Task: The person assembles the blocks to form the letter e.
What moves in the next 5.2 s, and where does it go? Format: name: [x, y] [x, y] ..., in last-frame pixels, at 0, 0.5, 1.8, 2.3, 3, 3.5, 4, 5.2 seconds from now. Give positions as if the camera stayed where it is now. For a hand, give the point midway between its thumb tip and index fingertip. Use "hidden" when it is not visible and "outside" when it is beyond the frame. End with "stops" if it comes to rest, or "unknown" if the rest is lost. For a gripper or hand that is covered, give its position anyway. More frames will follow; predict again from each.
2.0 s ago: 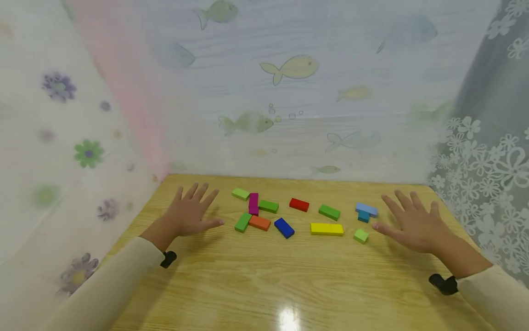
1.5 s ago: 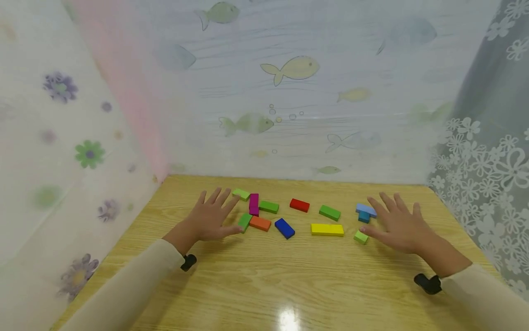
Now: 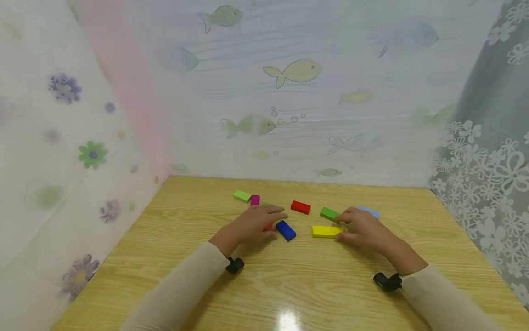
dark blue block: [286, 231] [286, 230] [283, 233] [276, 244] [281, 255] stops
long yellow block: [328, 232] [328, 232] [323, 233] [318, 246] [313, 255] stops
left hand: [280, 226] [282, 228] [277, 233] [270, 246] [275, 255] [275, 257] stops
right hand: [332, 229] [330, 232] [326, 235] [320, 247] [314, 257] [313, 259] stops

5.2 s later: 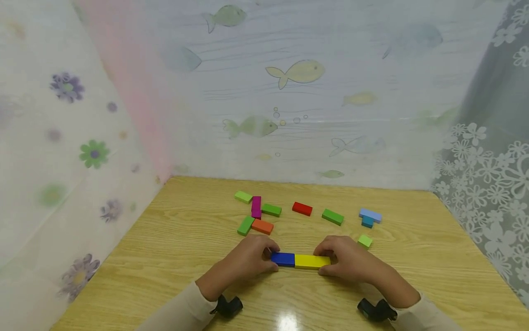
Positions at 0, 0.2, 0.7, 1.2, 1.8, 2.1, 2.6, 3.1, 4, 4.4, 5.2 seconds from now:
green block: [333, 217] [333, 217] [333, 217] [333, 217] [333, 218] [333, 218] [332, 218] [333, 218] [331, 220] [330, 228] [332, 239]
right hand: [313, 264] [313, 263] [322, 242] [331, 220] [331, 220] [331, 220] [331, 220] [331, 219] [329, 224] [329, 232] [330, 244]

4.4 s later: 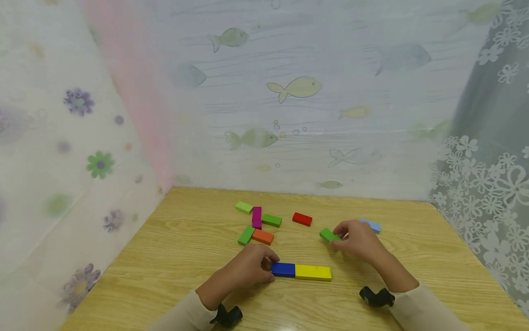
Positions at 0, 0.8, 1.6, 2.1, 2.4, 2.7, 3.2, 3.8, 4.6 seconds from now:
green block: [330, 236] [331, 248] [331, 253] [330, 253] stops
right hand: [329, 241] [330, 253] [329, 258] [327, 258] [327, 259] [326, 258] [325, 259] [325, 259] [321, 260]

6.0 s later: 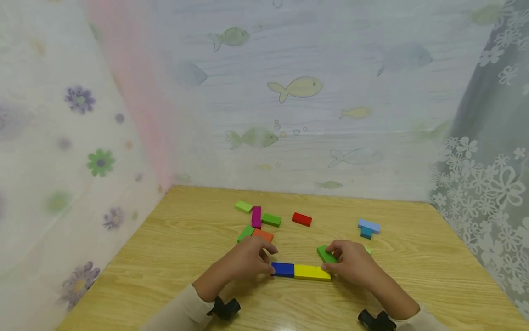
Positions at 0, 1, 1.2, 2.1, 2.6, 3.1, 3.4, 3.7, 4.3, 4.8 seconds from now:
green block: [271, 220] [271, 220] [271, 220] [272, 219] [273, 218] [288, 223] [296, 230] [304, 236] [309, 241] [309, 241]
left hand: [274, 263] [275, 221] [276, 219] [272, 218] [272, 216] [287, 224] [296, 230] [302, 236] [307, 240] [307, 242]

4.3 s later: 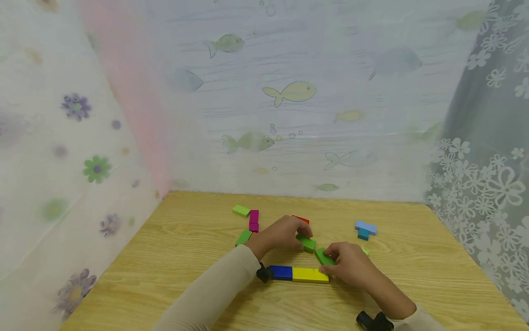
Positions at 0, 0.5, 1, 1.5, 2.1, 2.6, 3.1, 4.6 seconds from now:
left hand: [305, 244] [304, 245] [302, 246] [302, 245] [302, 245] [302, 244] [298, 235] [265, 234]

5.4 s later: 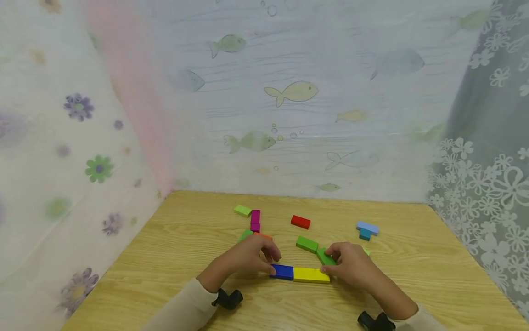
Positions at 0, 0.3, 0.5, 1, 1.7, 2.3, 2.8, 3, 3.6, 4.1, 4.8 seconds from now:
orange block: [264, 237] [264, 237] [264, 237] [264, 237] [264, 237] [262, 239] [263, 239] [266, 239] [279, 239] [286, 240] [287, 240]
left hand: [275, 267] [275, 269] [276, 270] [276, 271] [265, 240] [264, 241] [266, 240] [270, 240] [280, 240] [286, 241] [288, 242]

